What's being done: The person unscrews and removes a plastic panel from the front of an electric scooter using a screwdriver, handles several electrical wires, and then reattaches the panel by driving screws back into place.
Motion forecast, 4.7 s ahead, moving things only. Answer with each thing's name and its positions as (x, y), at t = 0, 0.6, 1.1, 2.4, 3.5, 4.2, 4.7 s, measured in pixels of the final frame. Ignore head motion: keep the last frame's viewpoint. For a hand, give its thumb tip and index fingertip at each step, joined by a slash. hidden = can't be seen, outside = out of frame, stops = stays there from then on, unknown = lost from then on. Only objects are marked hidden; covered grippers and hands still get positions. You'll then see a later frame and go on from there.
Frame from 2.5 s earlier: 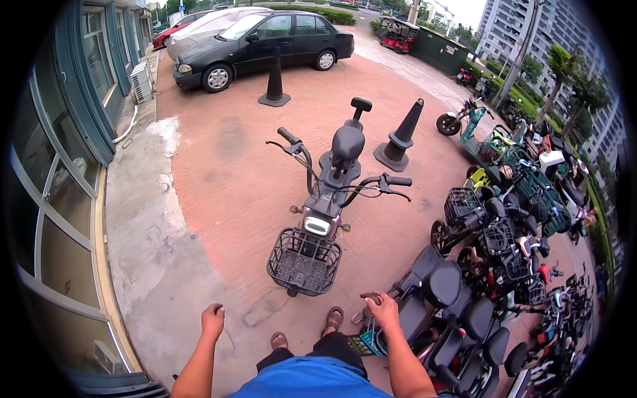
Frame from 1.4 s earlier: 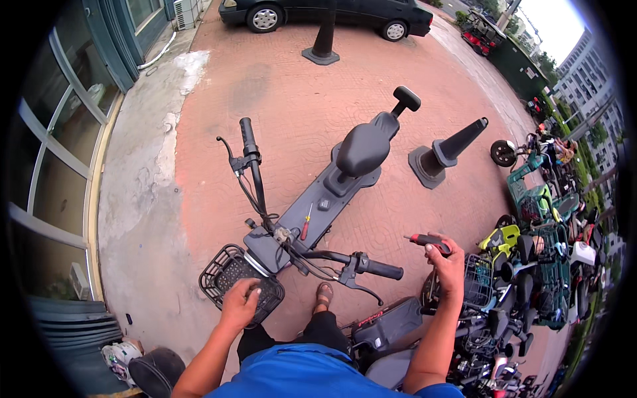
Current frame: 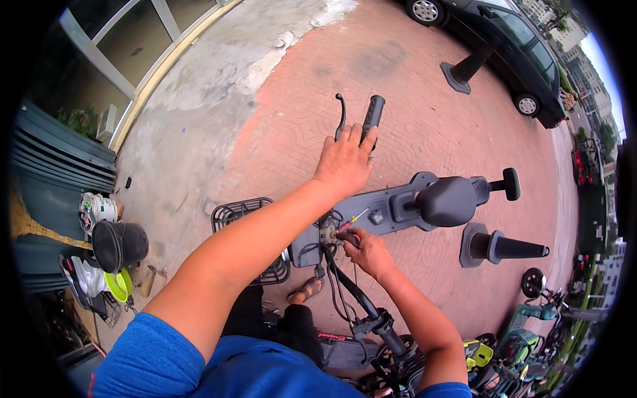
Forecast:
red and black T-handle hex wrench: (349, 238) (346, 239) (349, 241) hidden (344, 233) (355, 229) (378, 257)
gray electric scooter with black handlebar and basket: (328, 233) (328, 233) (334, 231) (358, 228) (325, 236) stops
left hand: (367, 161)/(370, 127) (365, 163)/(369, 129) (359, 163)/(367, 128) (413, 253)/(423, 216) (394, 360)/(389, 354) (366, 169)/(378, 150) (365, 169)/(375, 153)
right hand: (344, 244)/(348, 233) (345, 244)/(343, 231) (365, 250)/(363, 238) (367, 251)/(365, 248) (371, 219)/(377, 193) (345, 236)/(353, 225) (369, 265)/(372, 260)

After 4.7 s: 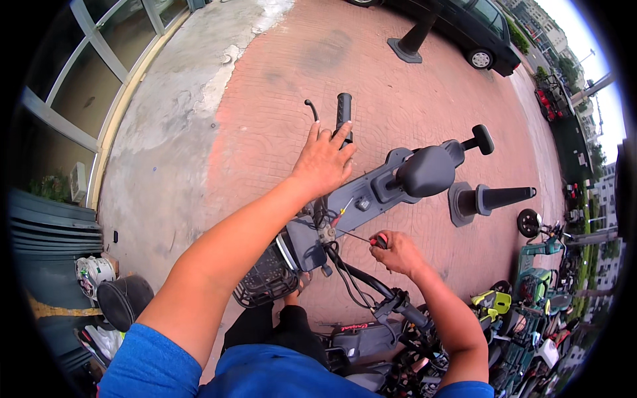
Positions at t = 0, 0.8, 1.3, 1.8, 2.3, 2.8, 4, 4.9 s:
red and black T-handle hex wrench: (379, 241) (371, 234) (379, 227) (364, 221) (382, 215) (357, 214) (372, 236) (351, 218)
right hand: (374, 250)/(375, 245) (360, 225)/(362, 233) (376, 224)/(381, 220) (367, 214)/(378, 220) (372, 220)/(383, 221) (362, 223)/(366, 215) (372, 227)/(379, 224) (355, 217)/(362, 205)

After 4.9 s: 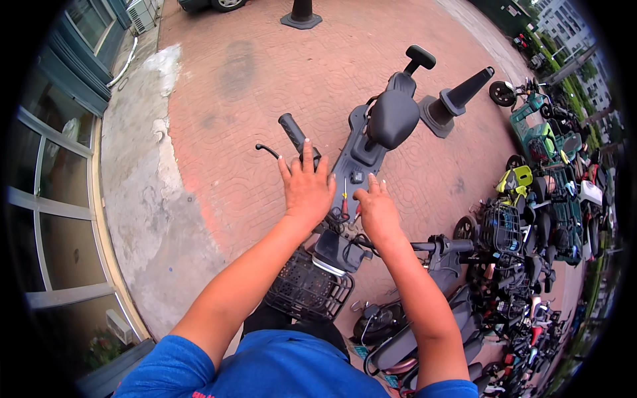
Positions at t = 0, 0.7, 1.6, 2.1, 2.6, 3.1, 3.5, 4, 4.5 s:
red and black T-handle hex wrench: (359, 208) (391, 206) (395, 275) (402, 249) (407, 248) (411, 243) (411, 242) (405, 262) (383, 295)
left hand: (330, 179)/(323, 158) (329, 178)/(321, 155) (291, 165)/(321, 174) (315, 169)/(329, 183) (319, 164)/(332, 181) (317, 165)/(331, 180) (315, 166)/(329, 181) stops
right hand: (362, 205)/(361, 193) (406, 193)/(395, 195) (403, 260)/(404, 254) (386, 249)/(393, 242) (388, 246)/(402, 244) (391, 244)/(405, 240) (391, 244)/(403, 240) (394, 251)/(397, 248) (374, 303)/(384, 294)

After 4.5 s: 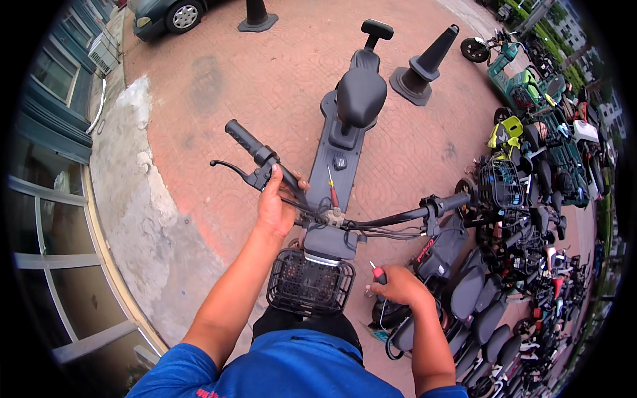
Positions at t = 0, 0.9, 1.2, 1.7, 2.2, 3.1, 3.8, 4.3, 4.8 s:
red and black T-handle hex wrench: (380, 278) (368, 197) (368, 193) (346, 191) (351, 183) (362, 195) (363, 187) (353, 194) (342, 186)
right hand: (372, 288)/(382, 277) (359, 205)/(365, 202) (359, 199)/(365, 198) (342, 208)/(349, 189) (352, 199)/(348, 168) (367, 201)/(366, 181) (365, 191)/(354, 170) (361, 203)/(339, 189) (348, 193)/(361, 180)

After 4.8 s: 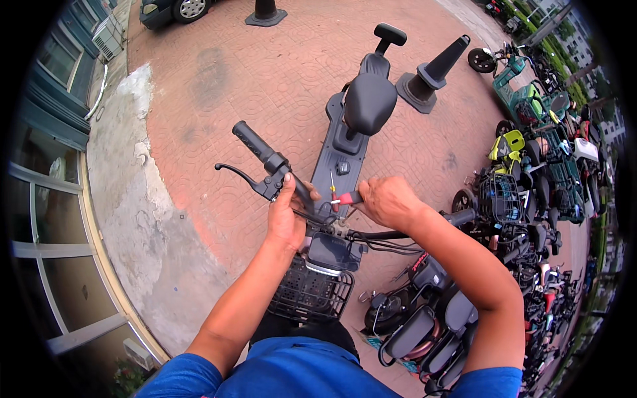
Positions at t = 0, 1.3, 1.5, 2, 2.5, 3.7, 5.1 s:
red and black T-handle hex wrench: (351, 198) (402, 170) (403, 237) (200, 341) (128, 312) (183, 60) (399, 7)
left hand: (286, 174)/(305, 187) (280, 192)/(297, 192) (265, 246)/(274, 237) (220, 343)/(220, 335) (137, 320)/(140, 317) (181, 65)/(179, 66) (394, 4)/(396, 8)
right hand: (357, 206)/(370, 193) (389, 175)/(397, 180) (386, 239)/(394, 237) (195, 354)/(199, 342) (153, 305)/(151, 295) (248, 163)/(249, 168) (373, 61)/(370, 64)

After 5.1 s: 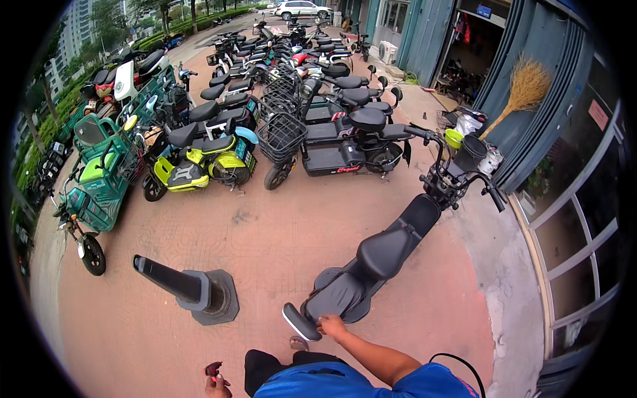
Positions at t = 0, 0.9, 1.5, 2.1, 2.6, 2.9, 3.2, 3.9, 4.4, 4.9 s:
red and black T-handle hex wrench: (213, 370) (276, 190) (345, 137) (396, 131) (401, 138) (401, 138) (400, 141) stops
gray electric scooter with black handlebar and basket: (431, 197) (431, 197) (431, 197) (442, 186) (437, 201) (436, 202) (438, 201) (438, 199) (442, 193) (442, 194)
left hand: (221, 379)/(219, 372) (280, 198)/(272, 196) (347, 142)/(351, 139) (407, 131)/(410, 121) (411, 137)/(411, 131) stops
right hand: (319, 319)/(317, 321) (310, 316)/(317, 322) (373, 247)/(375, 256) (480, 207)/(494, 203) (491, 213)/(497, 210) (492, 213)/(496, 212) (496, 208)/(498, 208) (495, 209)/(498, 205) (416, 185)/(420, 189) (409, 146)/(400, 142)

